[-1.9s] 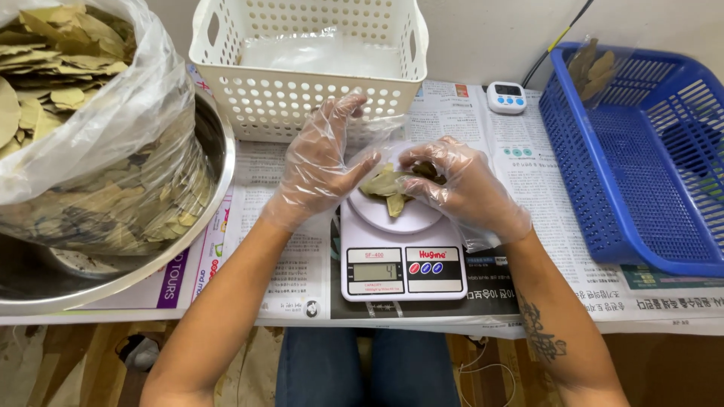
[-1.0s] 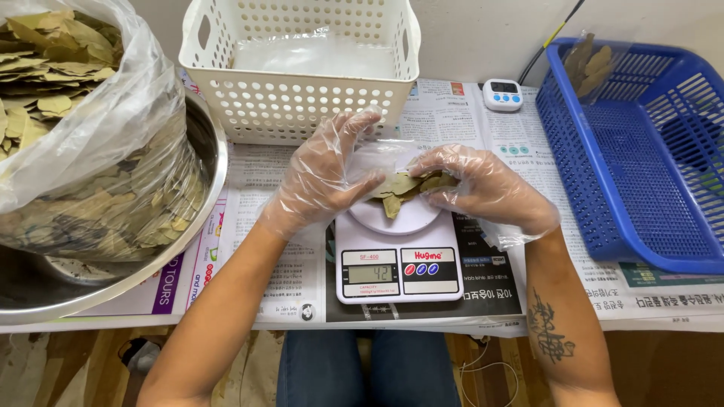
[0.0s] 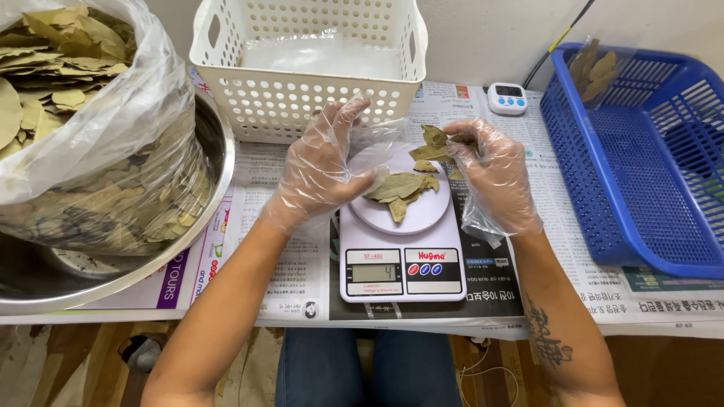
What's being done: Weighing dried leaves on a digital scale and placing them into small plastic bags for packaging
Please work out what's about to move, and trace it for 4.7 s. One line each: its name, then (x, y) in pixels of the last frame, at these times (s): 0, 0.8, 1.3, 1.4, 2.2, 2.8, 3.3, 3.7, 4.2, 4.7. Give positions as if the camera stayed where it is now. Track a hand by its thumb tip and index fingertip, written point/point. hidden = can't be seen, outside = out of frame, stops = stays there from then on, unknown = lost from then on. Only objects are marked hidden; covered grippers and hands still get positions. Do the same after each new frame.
small clear plastic bag: (373, 145) (377, 141) (384, 148) (384, 148) (387, 146) (378, 147) (377, 145) (377, 147) (377, 152) (379, 159)
small bunch of dried bay leaves: (436, 145) (437, 142) (438, 138) (440, 133) (412, 133) (425, 140) (455, 125) (443, 137) (436, 136) (418, 157)
left hand: (377, 174)/(371, 97) (381, 176)/(372, 100) (380, 184)/(379, 101) (381, 184)/(381, 102) (371, 171)/(382, 90) (375, 171)/(372, 96) (376, 181)/(371, 94) (376, 182)/(372, 97) (377, 188)/(369, 97) (382, 195)/(372, 105)
right hand: (450, 141)/(444, 125) (451, 136)/(454, 122) (450, 129)/(456, 119) (454, 127)/(460, 115) (409, 125)/(429, 103) (407, 138)/(412, 127) (455, 116)/(456, 103) (441, 157)/(438, 117) (433, 145)/(425, 118) (423, 147)/(435, 128)

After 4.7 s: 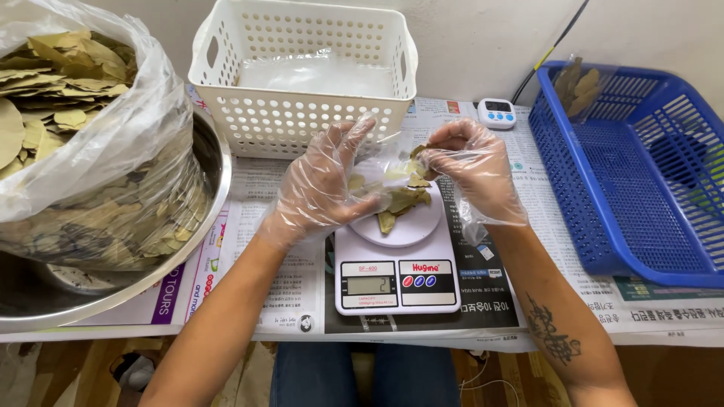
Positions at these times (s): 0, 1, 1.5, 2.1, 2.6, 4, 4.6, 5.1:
small clear plastic bag: (379, 170) (370, 167) (376, 151) (374, 156) (372, 154) (373, 161) (385, 164) (386, 168)
small bunch of dried bay leaves: (416, 167) (365, 167) (368, 157) (365, 159) (364, 158) (365, 170) (374, 176) (372, 180)
long dried bay leaf: hidden hidden hidden hidden (356, 244) (441, 176) (422, 150) (399, 165)
left hand: (383, 204)/(372, 119) (379, 197)/(370, 113) (376, 188)/(372, 107) (374, 187)/(373, 110) (371, 190)/(373, 112) (378, 197)/(373, 117) (387, 198)/(384, 118) (390, 201)/(390, 122)
right hand: (421, 158)/(432, 140) (413, 154)/(399, 142) (421, 202)/(407, 172) (413, 187)/(405, 167) (362, 246)/(353, 216) (458, 165)/(444, 149) (443, 151)/(438, 144) (419, 158)/(421, 157)

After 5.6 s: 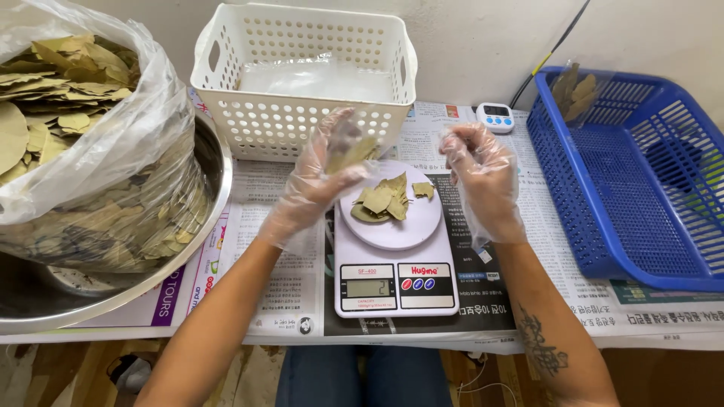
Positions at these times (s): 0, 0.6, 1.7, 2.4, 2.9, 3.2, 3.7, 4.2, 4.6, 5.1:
small clear plastic bag: (356, 147) (365, 151) (380, 155) (390, 137) (388, 141) (382, 144) (378, 146) (389, 131) (374, 135) (364, 140)
small bunch of dried bay leaves: (351, 150) (349, 157) (377, 167) (388, 142) (382, 158) (377, 159) (372, 155) (387, 148) (376, 157) (355, 161)
long dried bay leaf: (356, 154) hidden (385, 161) (390, 139) (388, 158) (383, 160) (373, 157) (387, 111) (355, 120) (347, 127)
left hand: (375, 170)/(366, 108) (383, 183)/(350, 100) (367, 160)/(370, 156) (370, 163)/(372, 149) (352, 136)/(364, 115) (367, 151)/(369, 126) (366, 156)/(361, 128) (373, 169)/(365, 123) (366, 148)/(366, 121) (346, 136)/(347, 143)
right hand: (445, 139)/(442, 137) (411, 143)/(399, 149) (396, 178)/(383, 145) (403, 109)/(400, 96) (397, 112)/(396, 108) (380, 121)/(382, 111) (385, 147)/(378, 129) (406, 88)/(415, 78) (386, 123)/(392, 110) (384, 161)/(377, 151)

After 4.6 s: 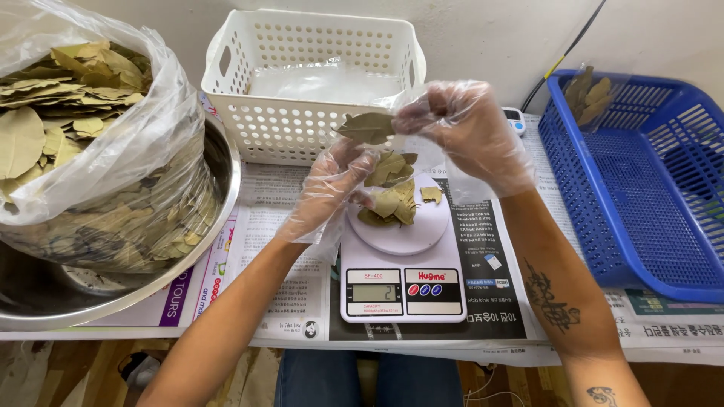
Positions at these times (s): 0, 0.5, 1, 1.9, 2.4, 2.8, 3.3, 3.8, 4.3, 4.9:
small clear plastic bag: (387, 141) (376, 147) (376, 146) (383, 133) (384, 133) (386, 141) (387, 141) (370, 133) (378, 139) (390, 144)
small bunch of dried bay leaves: (388, 164) (367, 168) (369, 163) (383, 140) (388, 141) (395, 152) (396, 153) (374, 146) (384, 152) (394, 164)
long dried bay leaf: (368, 127) (360, 133) (362, 136) (355, 126) (359, 132) (361, 138) (364, 142) (342, 125) (353, 128) (365, 135)
small bay leaf fragment: (431, 194) (431, 194) (431, 194) (431, 194) (431, 194) (431, 194) (431, 194) (431, 194) (437, 179) (450, 138)
left hand: (379, 155)/(379, 127) (359, 142)/(360, 149) (392, 166)/(374, 128) (372, 163)/(370, 151) (384, 169)/(388, 154) (389, 174)/(386, 150) (382, 167)/(389, 156) (360, 144)/(361, 144) (369, 149)/(367, 145) (381, 160)/(379, 147)
right hand: (399, 130)/(406, 117) (396, 168)/(389, 158) (389, 164)/(386, 161) (414, 112)/(406, 103) (409, 106)/(418, 97) (404, 104)/(412, 97) (396, 105)/(406, 102) (443, 133)/(443, 128) (427, 194)/(422, 175) (450, 141)/(467, 126)

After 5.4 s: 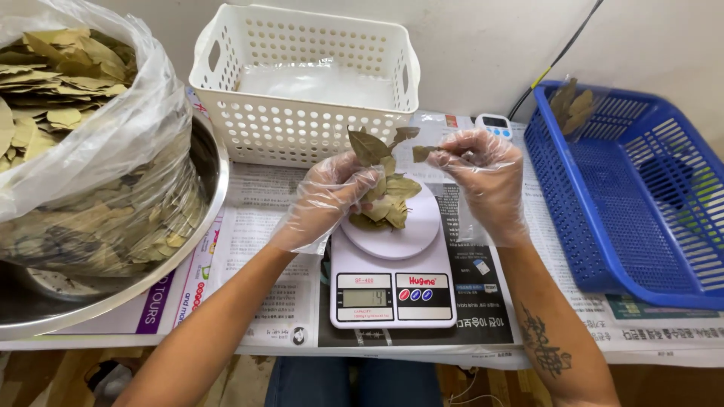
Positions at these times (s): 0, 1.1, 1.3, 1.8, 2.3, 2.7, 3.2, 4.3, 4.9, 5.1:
small clear plastic bag: (390, 158) (398, 167) (401, 167) (403, 164) (393, 169) (401, 165) (394, 177) (410, 172) (405, 164) (400, 169)
small bunch of dried bay leaves: (394, 179) (400, 185) (404, 185) (405, 185) (398, 184) (403, 179) (395, 190) (420, 188) (414, 182) (412, 188)
long dried bay leaf: (368, 147) (375, 157) (377, 157) (376, 155) (375, 158) (377, 155) (382, 161) (389, 154) (390, 141) (381, 149)
left hand: (383, 173)/(381, 160) (388, 186)/(388, 171) (389, 192)/(390, 176) (394, 197)/(392, 175) (388, 192)/(387, 180) (388, 192)/(388, 189) (393, 192)/(392, 187) (400, 187)/(400, 182) (387, 172)/(395, 164) (395, 184)/(400, 171)
right hand: (426, 153)/(444, 143) (418, 154)/(435, 161) (428, 147)/(435, 159) (433, 151)/(433, 150) (405, 184)/(396, 152) (416, 170)/(412, 162) (403, 186)/(396, 171) (419, 163)/(421, 156) (417, 148)/(427, 149) (408, 155)/(420, 153)

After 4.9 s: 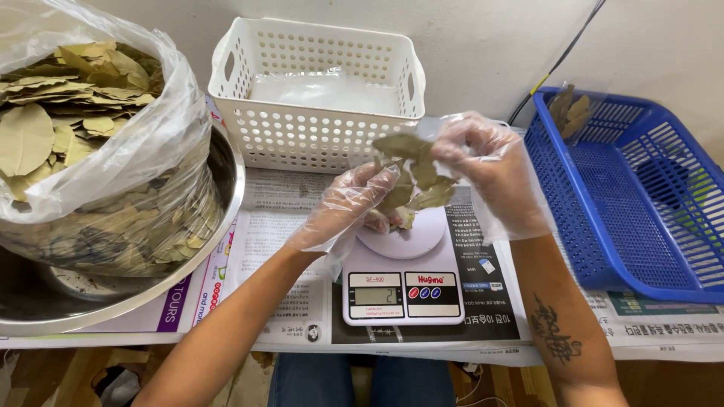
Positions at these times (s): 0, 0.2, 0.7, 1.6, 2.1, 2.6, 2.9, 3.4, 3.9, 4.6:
small clear plastic bag: (415, 167) (411, 172) (410, 173) (411, 172) (414, 171) (410, 178) (407, 178) (408, 172) (423, 178) (492, 189)
small bunch of dried bay leaves: (424, 184) (422, 189) (415, 190) (419, 185) (422, 183) (418, 191) (414, 190) (414, 184) (428, 188) (496, 194)
long dried bay leaf: (400, 146) (392, 153) (386, 156) (398, 154) (395, 155) (396, 160) (392, 162) (392, 157) (407, 158) (475, 171)
small pile of dried bay leaves: (395, 214) (396, 217) (399, 216) (400, 214) (404, 210) (403, 213) (402, 213) (402, 205) (419, 201) (491, 205)
left hand: (398, 175)/(404, 168) (406, 186)/(409, 174) (403, 188)/(404, 181) (407, 200)/(406, 185) (408, 202)/(410, 181) (412, 207)/(413, 191) (414, 204)/(412, 188) (412, 196)/(409, 182) (399, 179)/(396, 168) (493, 190)/(489, 195)
right hand: (427, 152)/(436, 152) (418, 158)/(429, 157) (433, 145)/(426, 151) (424, 158)/(425, 162) (448, 151)/(438, 150) (425, 171)/(430, 165) (419, 177)/(425, 172) (464, 145)/(451, 135) (454, 168)/(458, 139) (503, 199)/(505, 199)

